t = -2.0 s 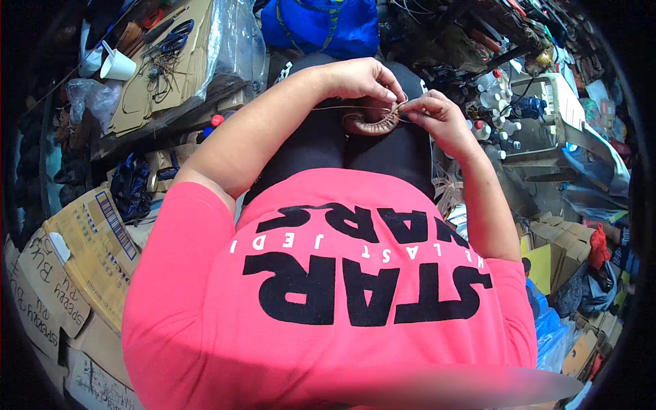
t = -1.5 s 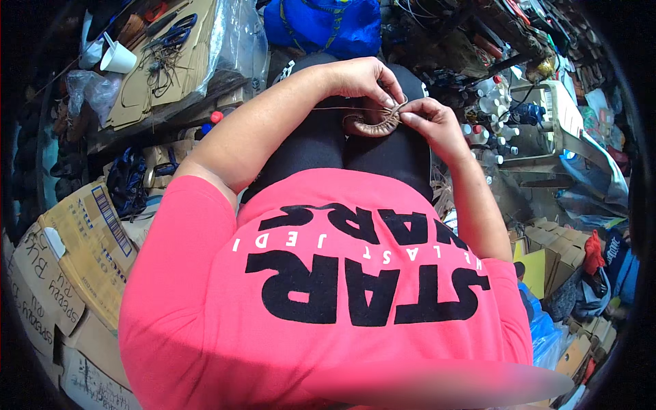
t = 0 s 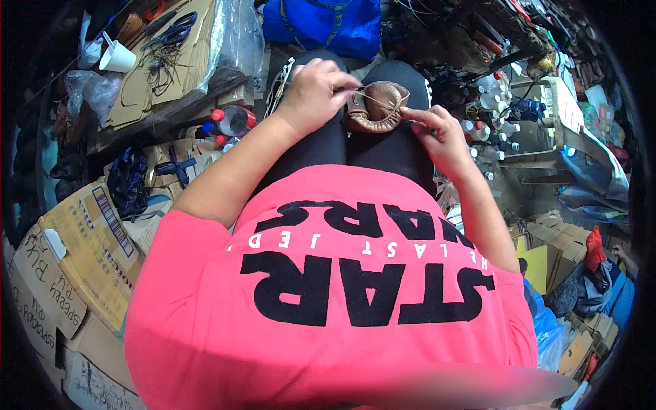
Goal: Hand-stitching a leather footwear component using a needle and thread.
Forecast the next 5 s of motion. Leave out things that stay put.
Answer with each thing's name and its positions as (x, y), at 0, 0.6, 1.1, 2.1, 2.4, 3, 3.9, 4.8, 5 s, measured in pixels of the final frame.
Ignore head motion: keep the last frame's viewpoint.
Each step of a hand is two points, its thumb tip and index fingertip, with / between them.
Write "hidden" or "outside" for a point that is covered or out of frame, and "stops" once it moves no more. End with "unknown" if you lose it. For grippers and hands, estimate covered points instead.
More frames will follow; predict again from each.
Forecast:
tan stitching thread: (374, 99) (293, 82) (293, 82) (293, 79) (296, 77) (416, 107) (370, 91) (353, 92) (380, 101)
metal sewing needle: (398, 110) (399, 108) (400, 109) (390, 105) (393, 109) (364, 88) (307, 56) (128, 73) hidden
metal sewing needle: (363, 87) (391, 107) (393, 106) (405, 109) (401, 109) (439, 105) (452, 92) (501, 195) (441, 111)
left hand: (345, 90)/(352, 85) (368, 102)/(381, 98) (370, 101)/(383, 100) (382, 109)/(386, 102) (388, 108)/(390, 102) (389, 102)/(388, 98) (306, 61)/(305, 64) (129, 78)/(126, 66) (347, 81)/(356, 60)
right hand: (419, 129)/(406, 113) (420, 125)/(408, 110) (419, 119)/(406, 109) (410, 119)/(403, 107) (403, 113)/(404, 109) (444, 106)/(445, 105) (463, 100)/(458, 98) (511, 201)/(506, 193) (455, 127)/(451, 115)

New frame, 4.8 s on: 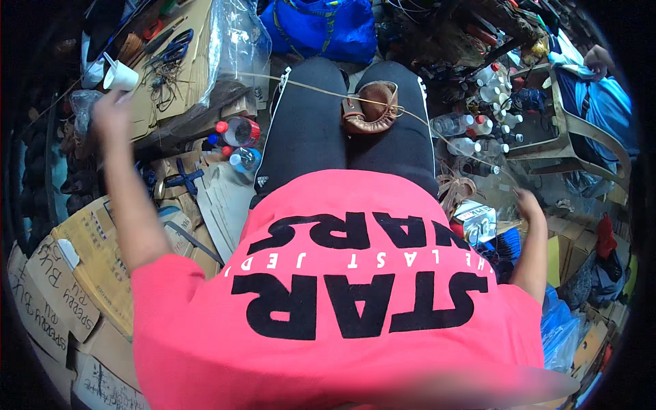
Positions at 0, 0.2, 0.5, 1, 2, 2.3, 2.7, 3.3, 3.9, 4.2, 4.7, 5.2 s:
tan stitching thread: (348, 96) (376, 102) (404, 109) (395, 111) (384, 109) (399, 106) (371, 91) (414, 109) (362, 96) (287, 91) (387, 110) (371, 111)
metal sewing needle: (131, 92) hidden hidden hidden hidden hidden (316, 48) hidden hidden hidden hidden hidden
metal sewing needle: (508, 189) (439, 107) (404, 103) hidden hidden hidden hidden hidden hidden (400, 114) (405, 108) (398, 107)
left hand: (133, 97)/(129, 86) (340, 86)/(346, 65) (391, 103)/(386, 92) (391, 103)/(392, 103) (349, 111)/(350, 97) (356, 97)/(357, 86) (316, 41)/(327, 50) (247, 76)/(249, 62) (324, 83)/(320, 78) (392, 97)/(396, 85) (392, 98)/(393, 95) (386, 101)/(396, 100)
right hand: (519, 194)/(514, 185) (454, 122)/(448, 110) (414, 105)/(410, 99) (406, 115)/(403, 107) (416, 121)/(412, 113) (449, 80)/(436, 83) (453, 79)/(449, 94) (465, 119)/(461, 110) (395, 90)/(409, 93) (403, 116)/(418, 126) (421, 117)/(415, 110) (409, 119)/(405, 110)

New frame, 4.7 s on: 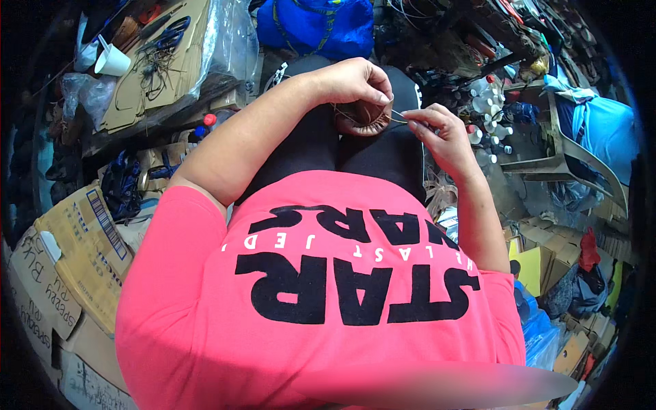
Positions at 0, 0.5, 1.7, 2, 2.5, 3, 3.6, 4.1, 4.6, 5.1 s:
tan stitching thread: (379, 115) (363, 114) (364, 100) (324, 106) (361, 103) (276, 97) (277, 100) (277, 98) (278, 89) (280, 86)
metal sewing needle: hidden hidden hidden hidden (355, 110) (377, 108) (377, 109) (380, 110) stops
metal sewing needle: (398, 114) (390, 113) (383, 108) (386, 110) (383, 111) (387, 111) stops
left hand: (385, 103)/(386, 100) (378, 105)/(388, 105) (351, 106)/(358, 92) (276, 119)/(283, 108) (333, 108)/(347, 97) (358, 104)/(368, 99) (357, 106)/(366, 103) (361, 105)/(371, 103) (357, 104)/(371, 104) (367, 108)/(375, 106)
right hand: (412, 124)/(407, 116) (401, 126)/(397, 116) (401, 124)/(392, 111) (405, 122)/(395, 109) (397, 134)/(388, 115) (409, 123)/(394, 113) (411, 120)/(394, 111) (409, 122)/(394, 112) stops

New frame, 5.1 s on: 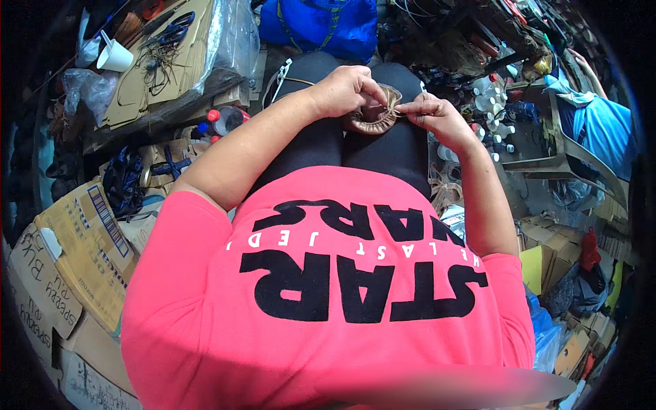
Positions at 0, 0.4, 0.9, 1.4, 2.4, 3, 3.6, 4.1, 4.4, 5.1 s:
tan stitching thread: (287, 81) (289, 84) (293, 85) (413, 112) (410, 87) (372, 96) (352, 92) (365, 97) (402, 105) (394, 102)
metal sewing needle: (391, 108) (399, 110) (399, 110) (441, 120) (431, 64) hidden hidden (449, 119) (413, 96) hidden
metal sewing needle: (395, 108) (383, 104) (387, 110) hidden hidden (332, 93) hidden hidden hidden hidden
left hand: (374, 104)/(382, 102) (375, 104)/(380, 96) (378, 106)/(373, 103) (379, 104)/(380, 100) (395, 96)/(390, 91) (320, 115)/(314, 125) (252, 86)/(257, 60) (254, 82)/(255, 84) (371, 93)/(374, 76) (385, 100)/(389, 100)
right hand: (412, 120)/(398, 109) (404, 118)/(398, 105) (405, 113)/(408, 112) (441, 121)/(445, 121) (472, 60)/(452, 55) (456, 114)/(424, 116) (474, 142)/(473, 119) (456, 115)/(449, 121) (426, 103)/(421, 92) (406, 113)/(401, 104)

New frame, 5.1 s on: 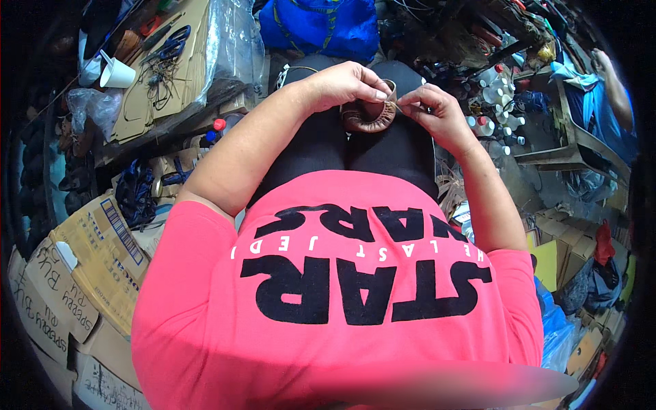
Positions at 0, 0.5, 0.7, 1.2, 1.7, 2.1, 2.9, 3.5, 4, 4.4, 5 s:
brown leather shoe upper: (369, 109) (368, 115) (368, 115) (370, 107) (370, 107) (370, 107) (389, 105) (375, 120) stops
tan stitching thread: (395, 101) (402, 114) (380, 107) (370, 94) (381, 96) (380, 97) (289, 83) (300, 81) (393, 111) (397, 110) (399, 114)
metal sewing needle: hidden hidden hidden hidden hidden hidden hidden (409, 126) (402, 118) stops
left hand: (385, 99)/(390, 99) (381, 109)/(392, 107) (383, 109)/(391, 106) (322, 64)/(325, 66) (311, 44)/(320, 63) (329, 109)/(337, 95) (377, 137)/(377, 117) (403, 110)/(395, 102) (386, 104)/(397, 102) (384, 105)/(399, 103) (394, 105)/(402, 104)
right hand: (408, 112)/(402, 103) (412, 106)/(400, 103) (401, 108)/(395, 103) (436, 77)/(430, 81) (459, 87)/(452, 106) (424, 85)/(417, 65) (409, 93)/(416, 100) (414, 130)/(433, 144) (423, 133)/(415, 122) (417, 129)/(409, 115) (421, 123)/(410, 113)

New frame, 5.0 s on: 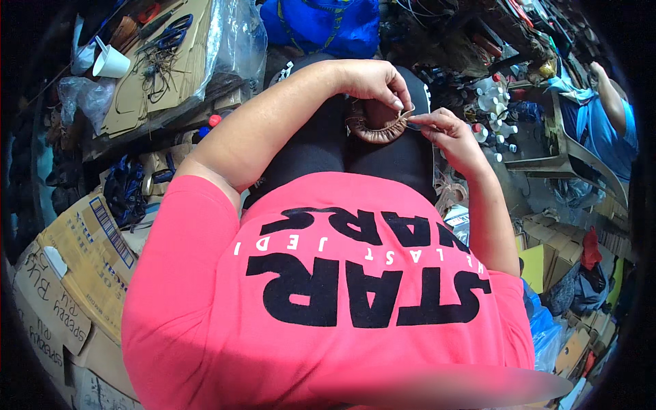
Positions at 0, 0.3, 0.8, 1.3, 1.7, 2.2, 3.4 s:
tan stitching thread: (403, 120) (399, 117) (295, 84) (294, 84) (294, 84) (297, 82) (303, 79)
metal sewing needle: (406, 120) (402, 115) (399, 120) (399, 121) (398, 118) (399, 119) (386, 111)
metal sewing needle: hidden hidden (384, 114) (390, 110) (392, 114) (395, 116) (413, 122)
left hand: (399, 111)/(406, 110) (394, 113)/(404, 110) (364, 107)/(376, 104) (367, 105)/(379, 101) (368, 107)/(383, 107) (372, 111)/(386, 110) (376, 110)/(375, 104)
right hand: (424, 130)/(413, 119) (413, 129)/(405, 117) (415, 139)/(407, 123) (417, 142)/(405, 124) (426, 133)/(406, 120) (423, 132)/(406, 118) (418, 127)/(421, 128)

